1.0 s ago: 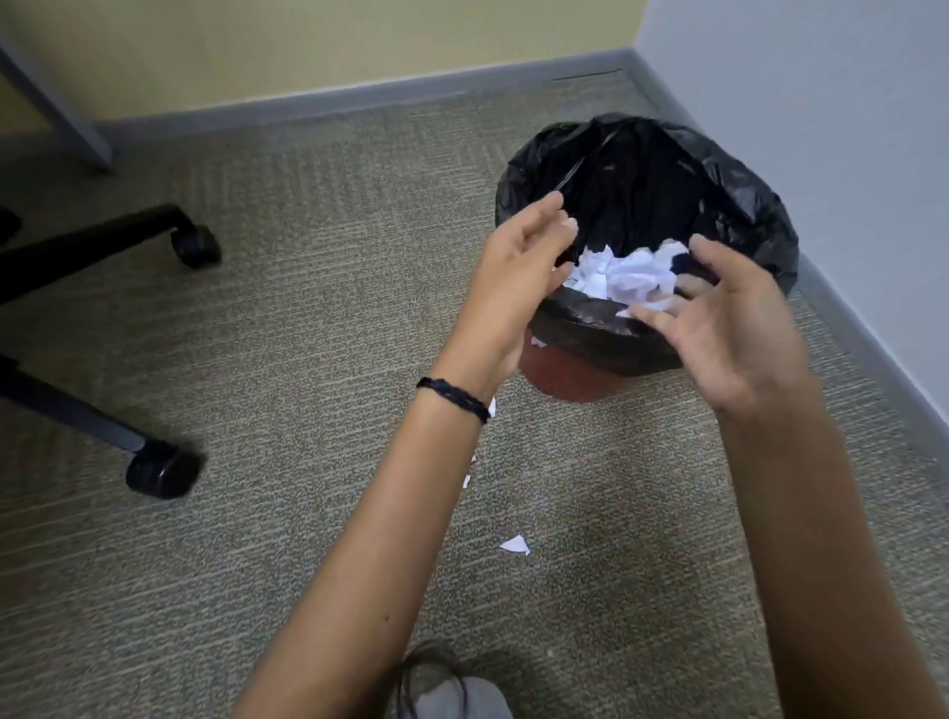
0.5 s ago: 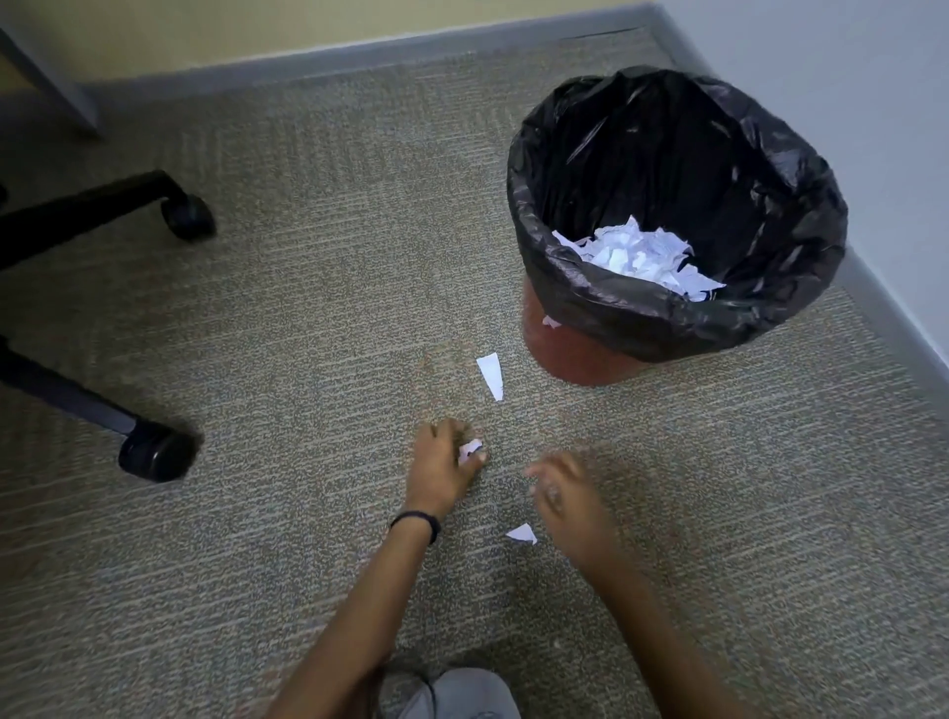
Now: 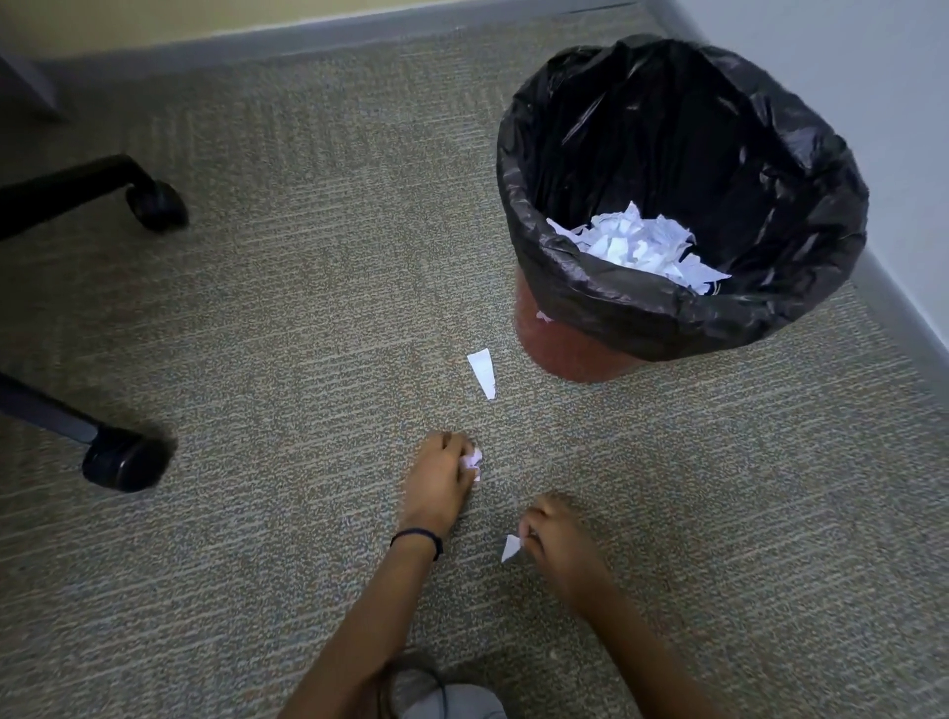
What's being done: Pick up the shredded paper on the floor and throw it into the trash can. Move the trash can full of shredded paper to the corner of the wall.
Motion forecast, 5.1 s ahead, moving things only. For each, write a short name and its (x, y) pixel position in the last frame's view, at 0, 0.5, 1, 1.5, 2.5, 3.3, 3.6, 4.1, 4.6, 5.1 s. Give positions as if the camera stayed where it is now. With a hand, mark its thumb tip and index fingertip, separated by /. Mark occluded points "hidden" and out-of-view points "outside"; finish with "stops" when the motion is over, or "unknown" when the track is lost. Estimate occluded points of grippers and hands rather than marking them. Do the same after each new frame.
red trash can with black liner: (672, 211) (672, 211) (672, 211) (672, 211) (676, 228) (657, 287) outside hidden hidden hidden
small triangular white paper scrap: (512, 547) (644, 306) (674, 294) (674, 294) hidden hidden hidden hidden hidden hidden
long tapered white paper scrap: (482, 372) (488, 353) (503, 354) (610, 77) hidden hidden hidden hidden hidden hidden
small crumpled white paper scrap: (472, 461) (507, 386) (498, 374) (637, 113) hidden hidden hidden hidden hidden hidden
left hand: (473, 465)/(470, 449) (513, 385)/(505, 387) (504, 375)/(501, 378) (584, 162)/(582, 111) (555, 227)/(537, 162) (485, 313)/(463, 267) outside unknown
right hand: (525, 534)/(526, 538) (665, 309)/(674, 298) (718, 394)/(711, 373) (669, 408)/(671, 375) (793, 299)/(796, 270) (805, 374)/(833, 344) outside unknown

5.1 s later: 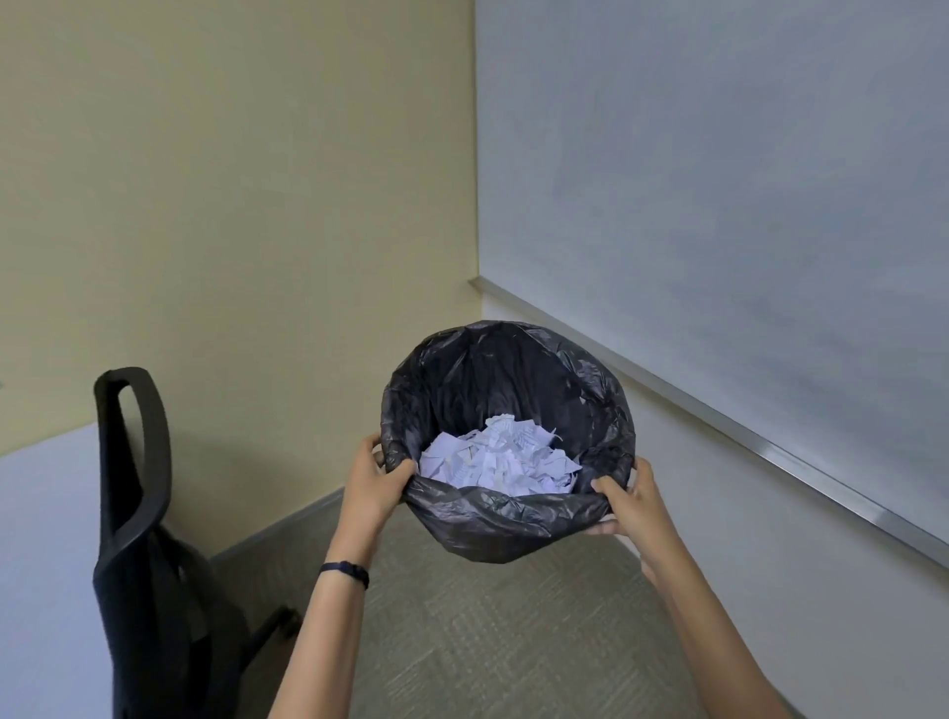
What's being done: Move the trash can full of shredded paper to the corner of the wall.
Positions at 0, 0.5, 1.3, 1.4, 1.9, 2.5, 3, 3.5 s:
red trash can with black liner: (507, 439) (506, 382) (476, 297) (471, 297) (471, 347) (475, 405) (476, 406) (473, 393)
left hand: (410, 461)/(396, 435) (434, 399)/(417, 379) (431, 310)/(419, 300) (430, 311)/(417, 303) (438, 353)/(430, 350) (446, 415)/(438, 412) (450, 420)/(444, 414) (452, 413)/(445, 401)
right hand: (592, 477)/(612, 451) (574, 401)/(587, 383) (522, 307)/(529, 298) (514, 309)/(522, 301) (501, 366)/(509, 365) (501, 421)/(507, 420) (502, 420)/(508, 419) (500, 406)/(509, 405)

